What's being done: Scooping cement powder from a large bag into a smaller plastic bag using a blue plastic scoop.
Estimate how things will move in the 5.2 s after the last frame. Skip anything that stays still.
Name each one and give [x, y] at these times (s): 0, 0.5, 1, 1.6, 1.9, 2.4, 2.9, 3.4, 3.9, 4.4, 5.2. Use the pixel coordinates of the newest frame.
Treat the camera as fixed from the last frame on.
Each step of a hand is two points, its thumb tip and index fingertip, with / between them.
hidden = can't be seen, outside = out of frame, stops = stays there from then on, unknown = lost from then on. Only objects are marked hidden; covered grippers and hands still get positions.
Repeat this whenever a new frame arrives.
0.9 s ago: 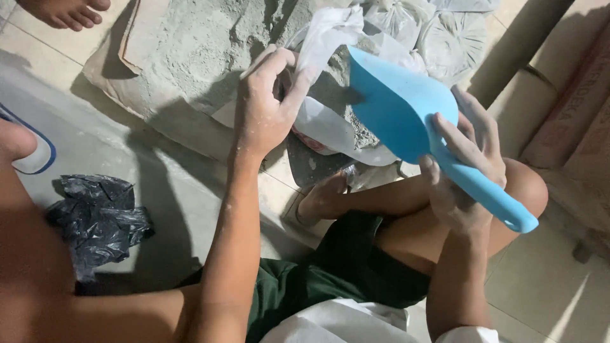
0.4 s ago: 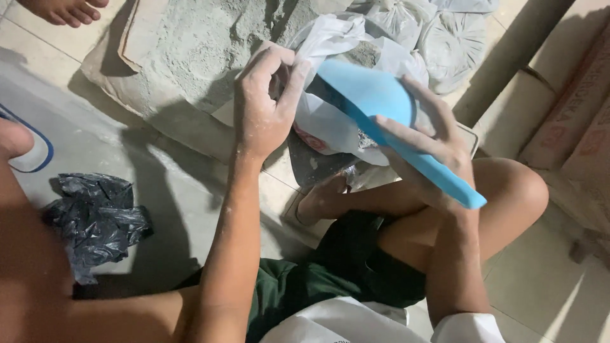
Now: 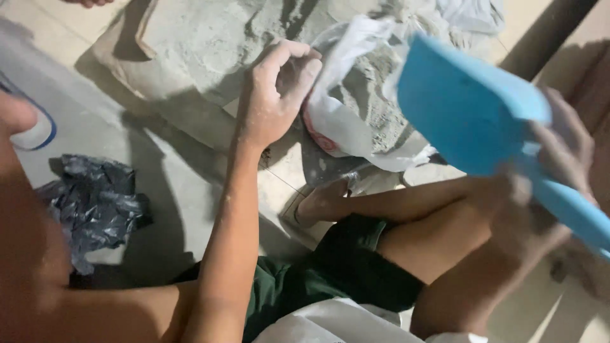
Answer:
blue plastic scoop: [486, 124] [202, 34] [208, 45] [214, 50] [228, 71] [252, 81] [472, 77] [453, 131] [425, 134] [441, 151] [385, 142]
white plastic bag with red logo: [364, 100] [366, 99] [366, 99] [366, 99] [366, 99] [366, 99] [366, 99] [354, 102] [362, 108] [367, 113] [371, 110]
left hand: [313, 68]/[311, 60] [163, 85]/[168, 85] [189, 83]/[194, 87] [185, 73]/[186, 82] [178, 70]/[185, 75] [165, 56]/[174, 54] [286, 65]/[282, 51] [341, 70]/[332, 71] [337, 62]/[338, 63] [362, 70]/[362, 48] [353, 65]/[364, 50]
right hand: [505, 164]/[530, 126] [221, 55]/[244, 7] [216, 44]/[222, 24] [223, 45]/[245, 67] [236, 70]/[259, 75] [294, 121]/[305, 81] [563, 130]/[520, 73] [482, 148]/[485, 118] [423, 173]/[424, 146] [451, 183]/[449, 155] [390, 177]/[382, 165]

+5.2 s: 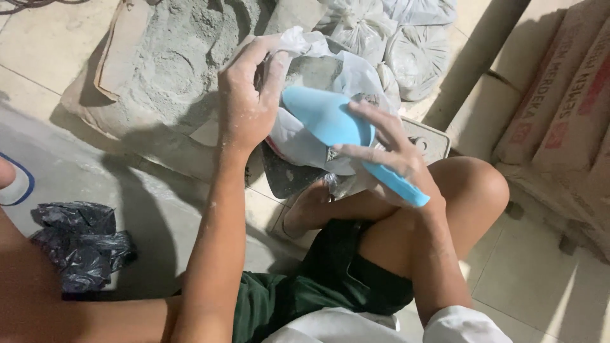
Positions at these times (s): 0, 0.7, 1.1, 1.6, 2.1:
blue plastic scoop: [338, 129] [430, 68] [167, 58] [198, 78] [177, 88]
left hand: [282, 59]/[289, 43] [261, 115]/[220, 68] [158, 117]/[152, 116] [189, 124]/[180, 122] [191, 127]/[174, 123]
right hand: [352, 162]/[336, 152] [495, 143]/[517, 95] [189, 79]/[187, 46] [206, 75]/[211, 58] [178, 73]/[192, 76]

